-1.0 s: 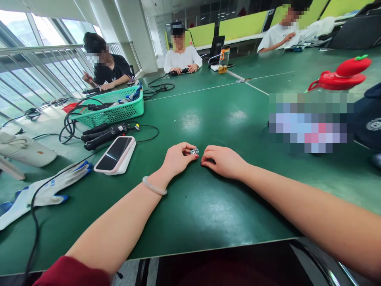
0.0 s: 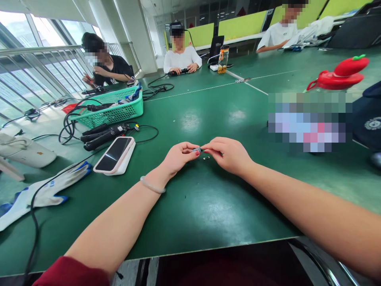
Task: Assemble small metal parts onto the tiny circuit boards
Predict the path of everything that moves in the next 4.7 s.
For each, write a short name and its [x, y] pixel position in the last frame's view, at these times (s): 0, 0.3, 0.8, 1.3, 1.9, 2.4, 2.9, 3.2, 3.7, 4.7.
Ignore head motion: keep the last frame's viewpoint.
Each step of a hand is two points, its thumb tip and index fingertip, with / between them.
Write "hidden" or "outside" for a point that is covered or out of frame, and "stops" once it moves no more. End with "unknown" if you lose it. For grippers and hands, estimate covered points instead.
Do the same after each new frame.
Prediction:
tiny circuit board: [198, 149] [196, 150] [197, 151] [197, 152] [199, 158] [199, 156] [196, 154] [167, 145] hidden hidden
left hand: [202, 154]/[199, 150] [201, 153]/[198, 149] [201, 156]/[199, 150] [202, 159]/[199, 152] [205, 165]/[202, 158] [204, 162]/[203, 154] [199, 154]/[202, 149] [170, 147]/[172, 144] unknown
right hand: [206, 151]/[201, 151] [206, 158]/[207, 160] [212, 156]/[206, 159] [211, 160]/[211, 162] [206, 155]/[204, 158] [205, 155]/[203, 155] [198, 158]/[201, 156] [206, 149]/[207, 152] [212, 145]/[212, 150] [208, 154]/[207, 155]

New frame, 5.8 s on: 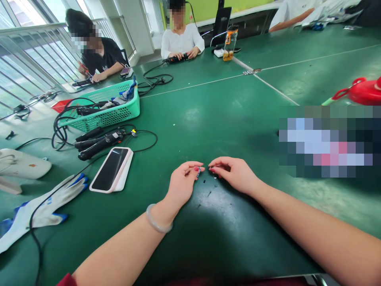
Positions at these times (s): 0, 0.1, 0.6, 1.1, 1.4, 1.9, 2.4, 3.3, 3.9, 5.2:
tiny circuit board: [198, 169] [198, 167] [204, 169] [206, 171] [207, 172] [207, 171] [205, 171] [206, 174] [201, 172] [195, 163]
left hand: [199, 166]/[202, 165] [201, 168]/[202, 163] [205, 174]/[205, 163] [208, 177]/[208, 165] [208, 177]/[208, 166] [207, 176]/[210, 166] [209, 177]/[205, 168] [210, 180]/[208, 171] [204, 176]/[204, 169] [198, 166]/[195, 158]
right hand: [212, 169]/[209, 169] [213, 166]/[209, 166] [212, 168]/[211, 168] [213, 170]/[210, 164] [213, 171]/[211, 165] [213, 171]/[211, 170] [211, 172]/[210, 174] [214, 171]/[211, 176] [212, 175]/[212, 177] [207, 182]/[205, 180]

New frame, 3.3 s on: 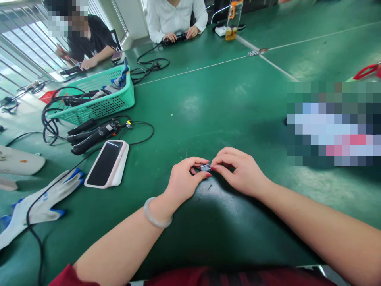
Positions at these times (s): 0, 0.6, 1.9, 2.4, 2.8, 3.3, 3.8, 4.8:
tiny circuit board: [205, 168] [201, 165] [194, 156] [204, 165] [203, 165] [202, 163] [206, 166] [206, 166]
left hand: [210, 173]/[209, 163] [204, 169]/[204, 161] [198, 158]/[194, 150] [210, 171]/[203, 162] [210, 172]/[204, 163] [208, 168]/[202, 159] [211, 173]/[205, 163] [211, 172]/[207, 163]
right hand: [215, 164]/[212, 169] [212, 168]/[212, 170] [207, 175]/[205, 173] [210, 163]/[209, 166] [214, 166]/[209, 167] [214, 167]/[219, 166] [218, 164]/[218, 169] [213, 168]/[211, 164]

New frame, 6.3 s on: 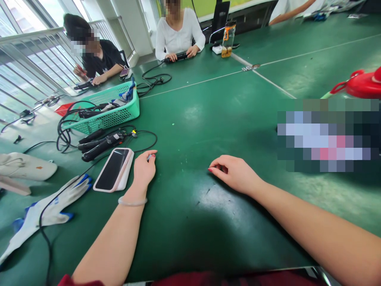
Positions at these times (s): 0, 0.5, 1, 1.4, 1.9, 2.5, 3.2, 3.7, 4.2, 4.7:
tiny circuit board: [148, 158] [181, 170] [191, 171] [199, 173] [201, 175] [193, 173] [191, 167] [192, 168] [197, 174] [196, 176]
left hand: [154, 156]/[157, 152] [191, 164]/[198, 164] unknown
right hand: [210, 170]/[211, 172] [206, 179]/[201, 171] [208, 171]/[203, 173] [207, 171]/[203, 175] [204, 173]/[203, 179] [209, 166]/[204, 162] [211, 163]/[209, 161] [213, 162]/[213, 167] [209, 170]/[206, 175] [203, 175]/[201, 178]

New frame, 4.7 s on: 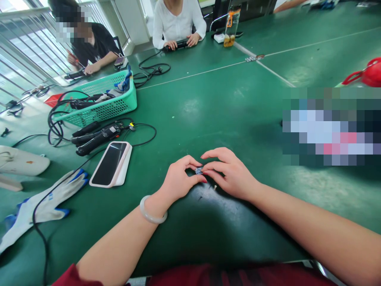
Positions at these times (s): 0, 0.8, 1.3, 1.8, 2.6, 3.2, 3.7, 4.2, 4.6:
left hand: [208, 179]/[199, 168] [205, 176]/[197, 168] [209, 182]/[198, 172] [207, 177]/[197, 168] [205, 175]/[201, 169] [207, 178]/[203, 173] [202, 171]/[197, 166] stops
right hand: [206, 170]/[203, 173] [215, 175]/[215, 177] [208, 172]/[211, 174] [210, 171]/[208, 170] [210, 173]/[210, 176] [205, 173]/[207, 176] [213, 172]/[210, 168] [215, 169]/[214, 174] [214, 168]/[214, 172]

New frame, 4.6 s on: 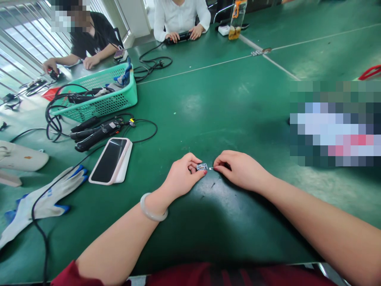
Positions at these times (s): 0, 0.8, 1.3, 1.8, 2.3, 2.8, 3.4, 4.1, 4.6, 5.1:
tiny circuit board: hidden hidden hidden hidden hidden [144, 146] [191, 156] [202, 162] [205, 164] [205, 166]
small rectangular metal clip: [211, 168] [205, 170] [204, 166] hidden hidden hidden hidden hidden hidden hidden
left hand: [207, 172]/[201, 166] [212, 178]/[203, 169] [208, 172]/[204, 163] [203, 165]/[204, 155] [146, 151]/[147, 148] [149, 146]/[151, 143] [194, 158]/[201, 155] [204, 166]/[207, 156] [207, 169]/[210, 157] [210, 173]/[213, 156]
right hand: [217, 166]/[217, 170] [211, 166]/[209, 170] [210, 169]/[209, 166] [205, 173]/[208, 169] [214, 162]/[212, 163] [213, 163]/[210, 165] [210, 167]/[207, 166] [214, 160]/[206, 161] [210, 162]/[211, 168] [209, 166]/[211, 171]

